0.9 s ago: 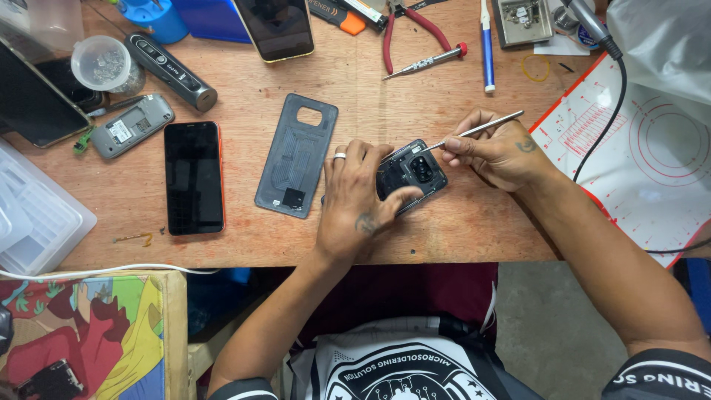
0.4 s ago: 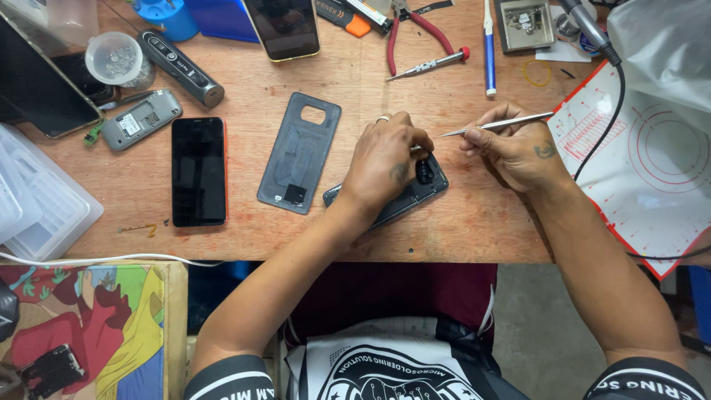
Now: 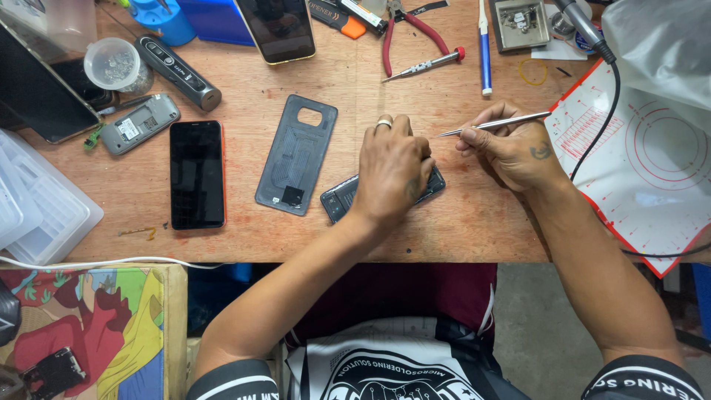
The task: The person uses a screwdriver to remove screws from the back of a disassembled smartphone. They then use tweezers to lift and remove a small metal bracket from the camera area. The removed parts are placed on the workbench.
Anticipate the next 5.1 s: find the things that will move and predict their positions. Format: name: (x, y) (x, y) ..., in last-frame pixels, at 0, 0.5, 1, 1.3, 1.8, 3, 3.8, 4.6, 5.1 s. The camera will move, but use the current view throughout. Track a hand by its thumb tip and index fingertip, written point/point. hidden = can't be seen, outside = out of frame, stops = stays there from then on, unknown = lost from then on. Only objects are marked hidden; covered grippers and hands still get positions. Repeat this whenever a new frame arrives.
metal tweezers: (495, 123) (498, 123) (491, 125) (492, 130) (477, 124) (446, 142) (437, 149) (433, 159) (442, 160)
left hand: (433, 163)/(424, 160) (420, 157)/(420, 151) (309, 135)/(298, 144) (308, 144)/(298, 151) (339, 157)/(330, 145) (415, 216)/(389, 154) stops
right hand: (471, 130)/(479, 123) (468, 131)/(479, 123) (460, 135)/(470, 125) (458, 136)/(459, 127) (514, 110)/(464, 115) (469, 147)/(454, 138) (453, 149)/(443, 146) (456, 174)/(443, 164) (452, 167)/(452, 159)

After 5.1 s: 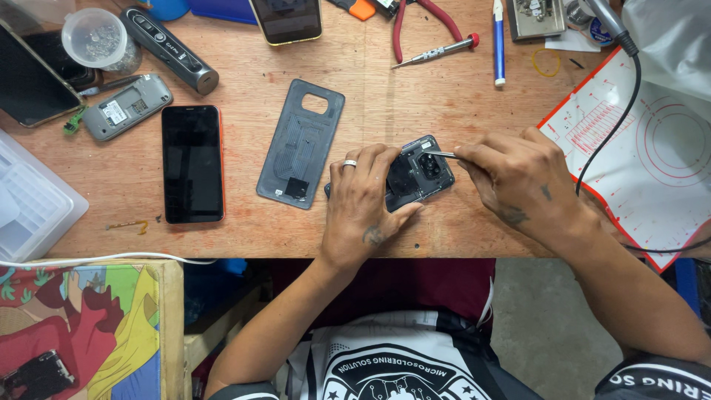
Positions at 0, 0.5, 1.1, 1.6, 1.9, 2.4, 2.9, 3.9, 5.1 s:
metal tweezers: (451, 156) (469, 140) (443, 153) (464, 174) (454, 208) (453, 207) (452, 205) (468, 192) (485, 155)
red-capped precision screwdriver: (437, 52) (437, 52) (437, 52) (437, 52) (437, 52) (437, 52) (437, 52) (437, 52) (464, 91)
left hand: (423, 212)/(396, 149) (411, 177)/(385, 160) (404, 168)/(396, 140) (403, 165)/(403, 146) (403, 163)/(400, 145) (403, 163)/(402, 146) (424, 202)/(413, 139) (424, 193)/(407, 144) (422, 195)/(405, 145)
right hand: (462, 164)/(462, 155) (473, 151)/(473, 134) (418, 203)/(434, 145) (469, 188)/(457, 167) (466, 223)/(465, 208) (462, 220)/(462, 209) (458, 217)/(460, 206) (482, 205)/(482, 194) (474, 103)/(472, 91)

